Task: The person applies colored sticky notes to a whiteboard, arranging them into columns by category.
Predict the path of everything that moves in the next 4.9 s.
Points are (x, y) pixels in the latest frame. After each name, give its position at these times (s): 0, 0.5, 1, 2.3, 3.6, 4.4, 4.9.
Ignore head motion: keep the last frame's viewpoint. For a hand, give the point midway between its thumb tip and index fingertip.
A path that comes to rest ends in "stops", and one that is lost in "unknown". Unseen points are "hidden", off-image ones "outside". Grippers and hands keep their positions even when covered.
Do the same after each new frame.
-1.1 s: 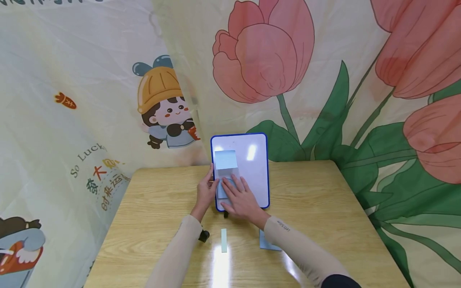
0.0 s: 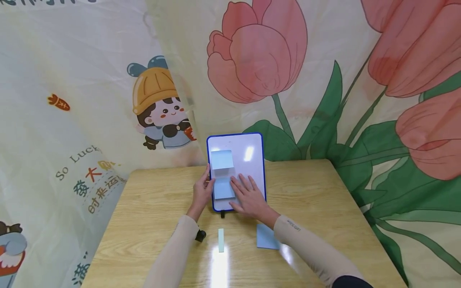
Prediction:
left hand: (210, 171) (209, 172) (209, 172) (209, 174) (196, 208) (198, 213) unknown
right hand: (229, 193) (215, 194) (220, 194) (246, 195) (293, 204) (282, 211) (243, 219)

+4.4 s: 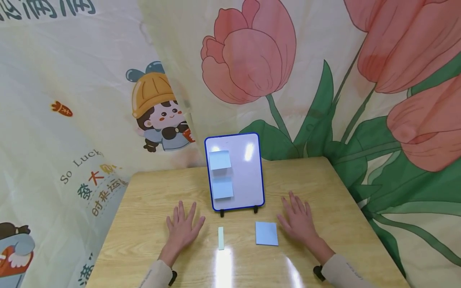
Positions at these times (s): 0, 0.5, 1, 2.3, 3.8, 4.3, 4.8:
right hand: (279, 207) (240, 216) (217, 238) (218, 247) (219, 244) (220, 242) (218, 240)

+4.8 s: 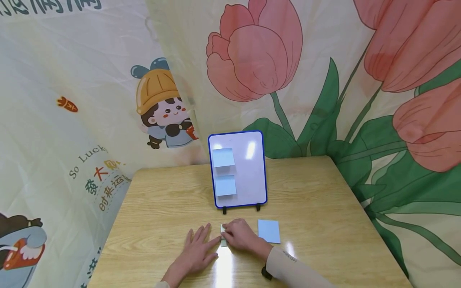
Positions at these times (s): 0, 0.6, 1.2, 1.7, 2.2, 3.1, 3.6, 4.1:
narrow pale green sticky note: (223, 235) (223, 234) (224, 234) (224, 229) (225, 224) (225, 219) (225, 217) (232, 218)
right hand: (221, 237) (220, 242) (220, 229) (221, 222) (222, 219) (224, 213) (224, 211) (229, 214)

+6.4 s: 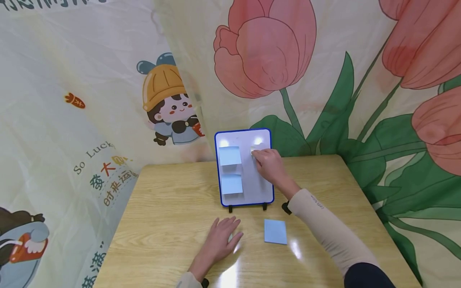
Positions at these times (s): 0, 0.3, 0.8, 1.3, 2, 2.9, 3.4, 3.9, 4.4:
left hand: (239, 228) (240, 212) (245, 170) (254, 159) unknown
right hand: (251, 156) (252, 160) (252, 161) (252, 162) (254, 163) (251, 161) (252, 159) (252, 170) (252, 177)

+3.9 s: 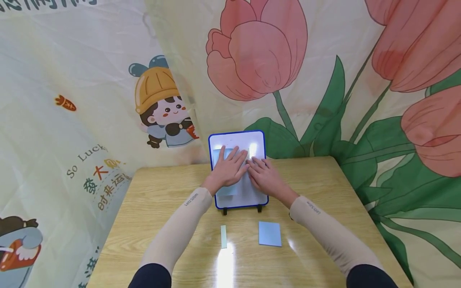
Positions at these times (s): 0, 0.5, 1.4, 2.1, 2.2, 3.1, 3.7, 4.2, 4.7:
right hand: (246, 172) (246, 179) (267, 184) (287, 205) (288, 208) (261, 220) (221, 236) (219, 243) (220, 243)

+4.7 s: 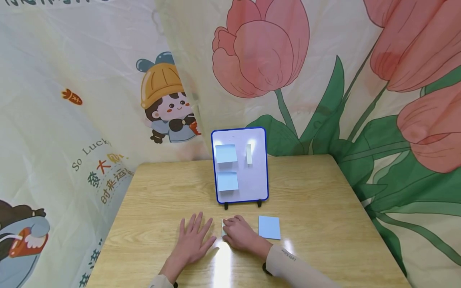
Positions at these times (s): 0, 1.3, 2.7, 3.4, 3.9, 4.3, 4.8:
narrow pale green sticky note: (223, 230) (225, 224) (227, 209) (246, 211) (254, 186) (250, 173) (250, 172)
left hand: (211, 229) (226, 248) (226, 248) (226, 244) (221, 243) (222, 244) (225, 243)
right hand: (221, 236) (220, 217) (224, 207) (245, 209) (254, 187) (252, 174) (252, 173)

